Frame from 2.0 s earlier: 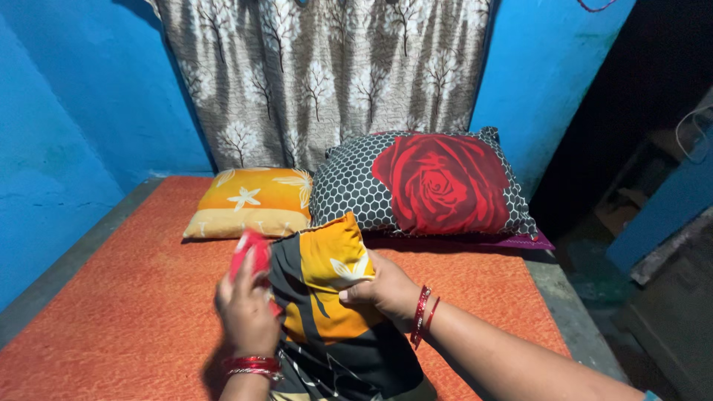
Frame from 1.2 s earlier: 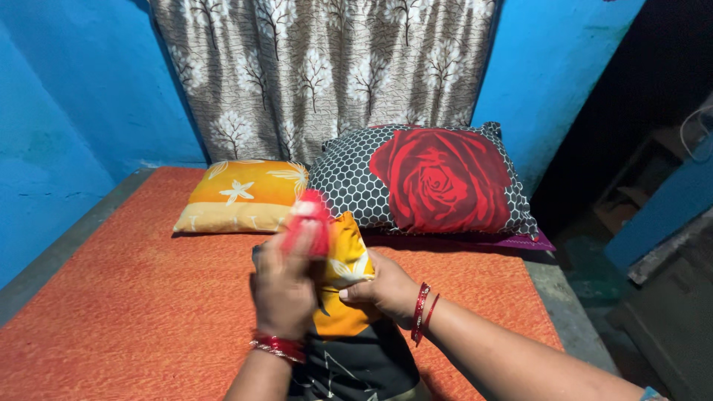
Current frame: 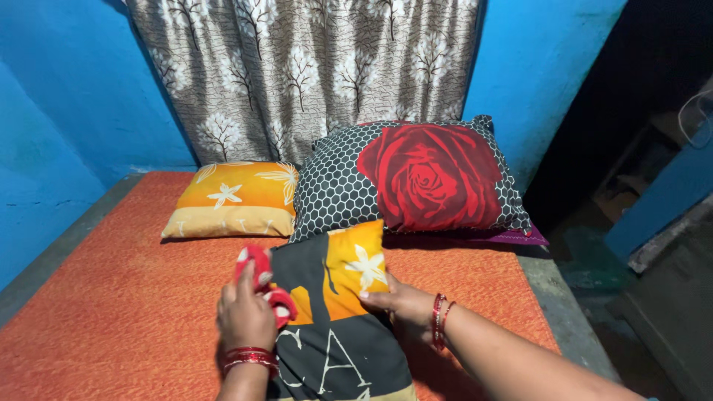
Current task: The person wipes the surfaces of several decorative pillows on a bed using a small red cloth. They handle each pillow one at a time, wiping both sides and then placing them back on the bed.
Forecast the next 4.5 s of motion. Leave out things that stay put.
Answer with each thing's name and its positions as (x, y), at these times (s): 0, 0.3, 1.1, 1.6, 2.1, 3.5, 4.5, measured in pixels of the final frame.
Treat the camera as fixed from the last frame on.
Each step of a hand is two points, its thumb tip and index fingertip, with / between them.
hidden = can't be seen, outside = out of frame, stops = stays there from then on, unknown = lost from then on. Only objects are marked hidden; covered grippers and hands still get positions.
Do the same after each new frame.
small black and orange cushion with elephant print and letters: (333, 317) (330, 327) (342, 327) (340, 328) (340, 328) (334, 305) (317, 320)
red cloth with white dots: (261, 278) (385, 280) (271, 399) (307, 333) (293, 390) (310, 305) (309, 305)
left hand: (260, 293)/(255, 262) (377, 312)/(381, 286) (257, 386)/(266, 387) (301, 358)/(308, 314) outside/(294, 391) (306, 298)/(304, 281) (333, 340)/(337, 307)
right hand: (360, 294)/(357, 266) (392, 271)/(360, 302) (382, 292)/(401, 254) (343, 357)/(335, 309) outside/(321, 363) (369, 281)/(382, 273) (341, 369)/(329, 306)

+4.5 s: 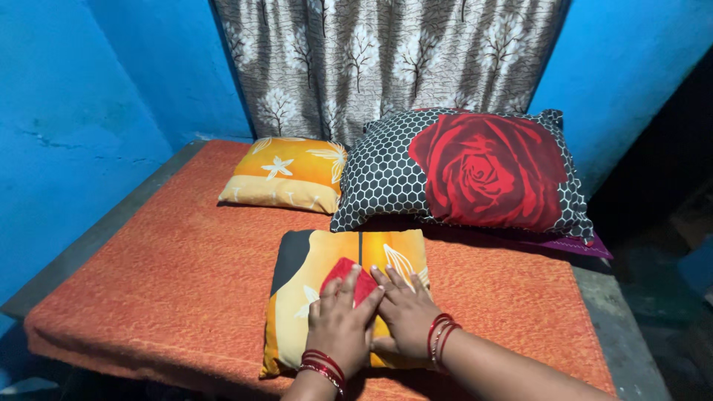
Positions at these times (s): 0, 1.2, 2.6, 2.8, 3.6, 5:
red cloth with white dots: (350, 281) (244, 327) (263, 356) (224, 321) (277, 251) (407, 254)
left hand: (368, 318)/(376, 287) (248, 352)/(255, 324) (257, 393)/(277, 350) (232, 346)/(234, 319) (281, 257)/(287, 250) (410, 268)/(411, 244)
right hand: (372, 347)/(368, 286) (388, 306)/(386, 265) (398, 293)/(397, 251) (400, 286)/(404, 245) (402, 287)/(405, 244) (422, 278)/(418, 246)

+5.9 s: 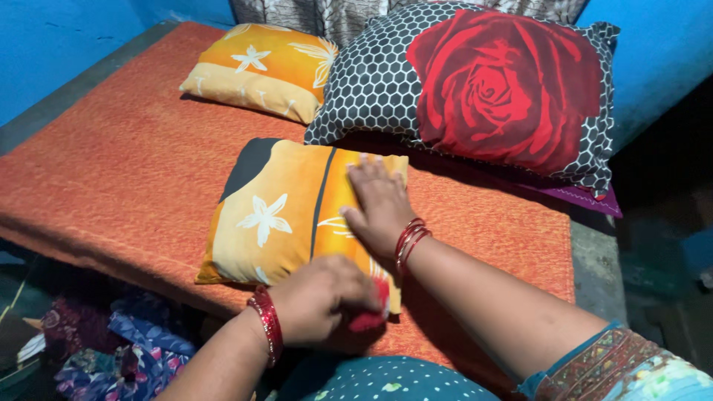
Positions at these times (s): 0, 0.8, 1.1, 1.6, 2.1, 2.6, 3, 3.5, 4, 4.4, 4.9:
red cloth with white dots: (371, 303) (246, 223) (196, 236) (221, 213) (218, 186) (242, 164) (244, 166) (227, 220) (209, 255) (239, 266) (306, 282)
left hand: (348, 317)/(375, 311) (250, 262)/(257, 228) (199, 257)/(212, 220) (218, 236)/(235, 204) (211, 203)/(229, 178) (234, 179)/(248, 155) (235, 186)/(249, 162) (217, 238)/(231, 225) (199, 260)/(215, 251) (202, 284)/(233, 270) (279, 295)/(307, 275)
right hand: (346, 212)/(354, 167) (314, 257)/(308, 201) (315, 255)/(309, 201) (313, 257)/(308, 203) (267, 255)/(280, 195) (259, 252)/(280, 193) (263, 257)/(283, 196) (262, 256)/(281, 196) (270, 256)/(287, 197) (288, 267)/(290, 206) (347, 276)/(342, 215)

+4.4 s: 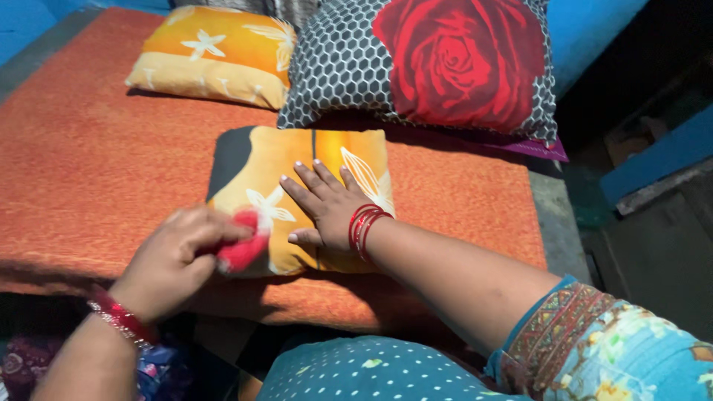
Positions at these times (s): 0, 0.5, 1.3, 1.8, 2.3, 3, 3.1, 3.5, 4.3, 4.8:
small black and orange cushion with elephant print and letters: (301, 200) (301, 200) (301, 200) (301, 200) (301, 200) (301, 200) (301, 200) (301, 200) (301, 200) (311, 188)
red cloth with white dots: (244, 242) (312, 250) (376, 197) (357, 146) (418, 184) (400, 198) (398, 202) (339, 109) (305, 124) (310, 148)
left hand: (207, 264)/(238, 246) (288, 266)/(313, 243) (366, 227)/(385, 215) (371, 185)/(372, 147) (398, 203)/(418, 190) (380, 206)/(403, 203) (378, 199)/(404, 193) (339, 139)/(352, 127) (296, 147)/(311, 134) (297, 164)/(309, 153)
right hand: (291, 239)/(284, 179) (349, 241)/(336, 183) (399, 223)/(387, 181) (399, 211)/(390, 173) (412, 190)/(397, 155) (409, 193)/(401, 160) (407, 192)/(400, 154) (349, 226)/(339, 178) (358, 217)/(351, 172) (358, 190)/(394, 158)

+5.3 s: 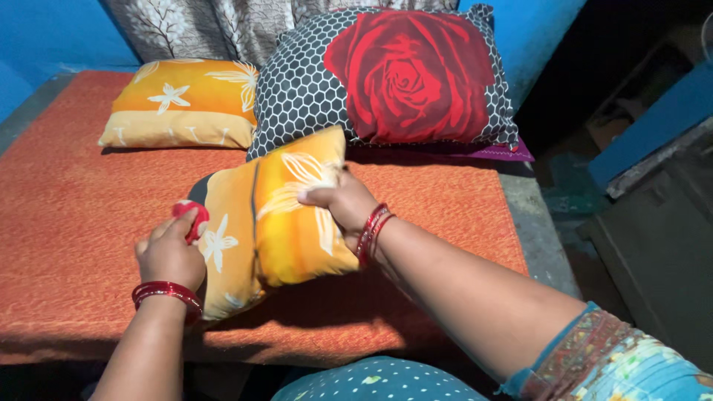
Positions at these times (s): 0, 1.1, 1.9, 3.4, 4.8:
small black and orange cushion with elephant print and letters: (267, 223) (181, 250) (192, 266) (192, 266) (185, 272)
red cloth with white dots: (191, 218) (17, 218) (92, 288) (188, 213) (155, 198)
left hand: (194, 236)/(194, 214) (57, 245)/(72, 221) (90, 286)/(82, 269) (222, 240)/(229, 215) (162, 202)/(176, 191)
right hand: (300, 196)/(297, 175) (243, 323)/(197, 267) (251, 324)/(231, 244) (238, 297)/(236, 232) (251, 254)/(280, 227)

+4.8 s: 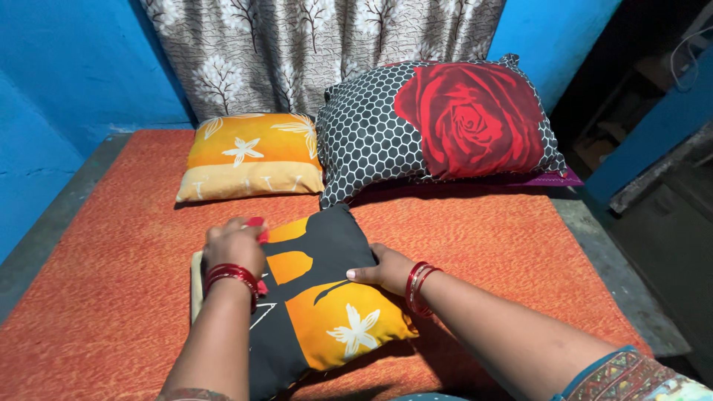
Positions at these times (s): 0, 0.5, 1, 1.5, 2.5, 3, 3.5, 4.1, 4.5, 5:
small black and orange cushion with elephant print and letters: (299, 299) (292, 299) (292, 299) (292, 299) (292, 299) (292, 299) (295, 290) (321, 242) (340, 235) (289, 222)
red cloth with white dots: (256, 234) (346, 212) (415, 315) (308, 246) (191, 294) (151, 306) (150, 319) stops
left hand: (255, 239)/(264, 228) (343, 220)/(348, 193) (401, 348)/(422, 345) (315, 262)/(321, 231) (187, 312)/(193, 286) (150, 317)/(143, 289) (284, 262)/(276, 269) (230, 247)/(261, 229) (294, 221)/(313, 211) (205, 238)/(218, 230)
right hand: (349, 276)/(359, 252) (380, 227)/(355, 251) (372, 229)/(349, 252) (320, 269)/(320, 230) (299, 270)/(301, 231) (306, 278)/(314, 232) (346, 261)/(363, 219) (357, 216)/(342, 221) (342, 215)/(327, 220) (354, 162)/(360, 180)

